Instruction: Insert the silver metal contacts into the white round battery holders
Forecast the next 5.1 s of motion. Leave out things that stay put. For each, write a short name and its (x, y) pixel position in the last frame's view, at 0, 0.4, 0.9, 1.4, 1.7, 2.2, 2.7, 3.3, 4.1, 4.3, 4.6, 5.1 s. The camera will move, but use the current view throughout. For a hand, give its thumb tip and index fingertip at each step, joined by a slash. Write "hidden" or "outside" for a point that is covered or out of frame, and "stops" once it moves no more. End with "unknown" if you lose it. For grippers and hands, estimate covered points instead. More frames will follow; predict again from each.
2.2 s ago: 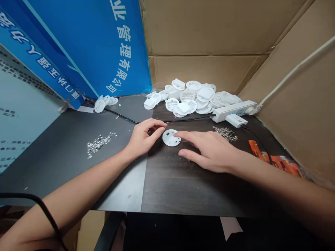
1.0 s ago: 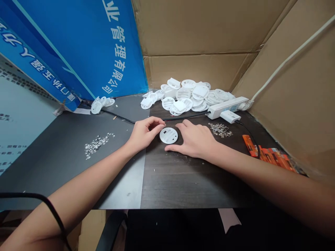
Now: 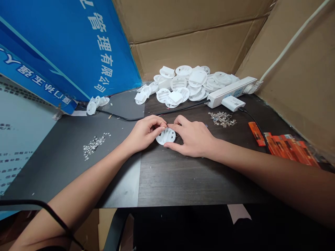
white round battery holder: (166, 137) (166, 136) (165, 135) (167, 136) (168, 136) (169, 134) (179, 141) (175, 136) (182, 130) (183, 131) stops
small silver metal contact: hidden hidden hidden hidden hidden hidden hidden (205, 120) (186, 128) (184, 131) (189, 121) (188, 123)
left hand: (164, 128)/(165, 129) (164, 128)/(167, 129) (165, 149)/(166, 126) (165, 150)/(166, 129) (167, 150)/(167, 131) (170, 150)/(170, 124) (182, 154)/(177, 129) (177, 151)/(177, 123) (188, 144)/(186, 118) (190, 146)/(186, 119) stops
right hand: (165, 144)/(167, 127) (165, 144)/(168, 127) (165, 144)/(168, 127) (165, 149)/(167, 127) (167, 149)/(166, 128) (170, 149)/(166, 116) (226, 115)/(214, 114) (211, 123)/(210, 122) (190, 131)/(185, 127) (187, 131)/(182, 131) (192, 121)/(193, 123) (191, 126)/(187, 124)

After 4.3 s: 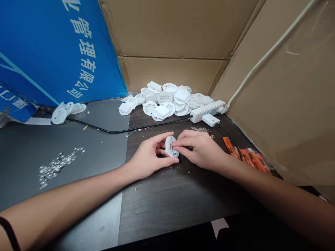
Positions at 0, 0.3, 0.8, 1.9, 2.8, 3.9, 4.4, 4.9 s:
white round battery holder: (172, 147) (173, 146) (173, 147) (174, 147) (176, 151) (173, 150) (173, 153) (175, 157)
small silver metal contact: (172, 146) (177, 137) (176, 139) (179, 140) (179, 139) hidden hidden hidden
small blue-handled screwdriver: hidden hidden hidden hidden (205, 161) hidden (184, 137) hidden
left hand: (179, 162)/(173, 134) (179, 163)/(173, 135) (179, 162)/(174, 137) (180, 164)/(174, 135) (182, 170)/(179, 137) (181, 167)/(180, 146) (180, 171)/(180, 154) (179, 175)/(181, 152)
right hand: (176, 147)/(170, 147) (180, 137)/(180, 139) (179, 141)/(175, 140) (181, 142)/(180, 141) (178, 141)/(180, 140) (181, 140)/(180, 135) (184, 141)/(182, 143) (184, 149)/(173, 146)

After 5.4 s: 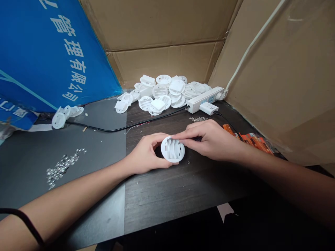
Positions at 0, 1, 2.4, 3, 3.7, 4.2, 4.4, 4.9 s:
left hand: (176, 165)/(178, 144) (177, 162)/(175, 149) (178, 161)/(173, 152) (177, 160)/(172, 152) (177, 160)/(173, 148) stops
right hand: (181, 141)/(169, 139) (182, 138)/(170, 140) (185, 139)/(169, 142) (183, 140)/(175, 142) (185, 139)/(175, 143) (186, 139)/(176, 143) (183, 143)/(178, 145) (189, 140)/(179, 143)

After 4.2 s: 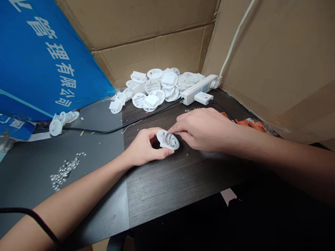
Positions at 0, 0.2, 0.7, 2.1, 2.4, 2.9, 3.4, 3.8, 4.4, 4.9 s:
left hand: (174, 154)/(171, 143) (175, 154)/(171, 145) (175, 152)/(171, 142) (175, 152)/(170, 145) (176, 153)/(167, 147) (175, 152)/(167, 147) (175, 152)/(168, 149) (165, 146)/(168, 117) (156, 146)/(158, 140) (163, 153)/(160, 133)
right hand: (181, 132)/(172, 137) (179, 136)/(174, 139) (184, 133)/(176, 136) (181, 130)/(172, 134) (177, 132)/(169, 137) (177, 133)/(172, 133) (180, 137)/(177, 138) (170, 135)/(173, 133) (171, 140)/(169, 135) (165, 134)/(167, 133)

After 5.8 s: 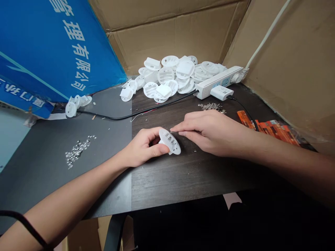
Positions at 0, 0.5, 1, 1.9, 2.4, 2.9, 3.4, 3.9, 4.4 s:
white round battery holder: (170, 142) (171, 144) (171, 145) (173, 147) (171, 134) (169, 131) (172, 131) (172, 134) (173, 139)
small blue-handled screwdriver: hidden hidden hidden hidden (194, 125) (186, 136) (187, 137) (187, 138) hidden
left hand: (171, 149)/(170, 144) (173, 150)/(169, 148) (173, 151)/(169, 151) (177, 154)/(168, 151) (171, 147)/(176, 118) (164, 136)/(165, 130) (163, 136)/(167, 131) (163, 136)/(167, 134) (170, 149)/(169, 139)
right hand: (182, 131)/(171, 133) (184, 135)/(175, 140) (186, 136)/(174, 141) (188, 141)/(182, 139) (178, 128)/(179, 125) (182, 132)/(172, 127) (180, 133)/(171, 128) (178, 135)/(172, 132) (183, 141)/(177, 139)

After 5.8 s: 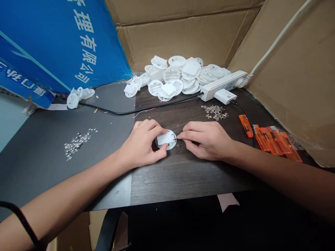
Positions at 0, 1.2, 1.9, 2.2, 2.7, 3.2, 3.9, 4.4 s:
white round battery holder: (167, 139) (167, 139) (166, 140) (167, 140) (168, 140) (170, 143) (112, 109) (79, 91)
small blue-handled screwdriver: (177, 139) (177, 139) (176, 142) (179, 145) (180, 138) (183, 133) hidden hidden
left hand: (167, 145)/(167, 134) (168, 144)/(168, 134) (167, 144)/(168, 134) (166, 145)/(167, 134) (168, 150)/(175, 142) (166, 149)/(176, 143) (101, 85)/(102, 85) (133, 96)/(124, 77)
right hand: (186, 138)/(179, 138) (187, 138)/(179, 138) (179, 140)/(176, 142) (182, 143)/(180, 143) (182, 141)/(183, 139) (186, 134)/(185, 134) (182, 135)/(181, 135) (176, 137)/(182, 136)

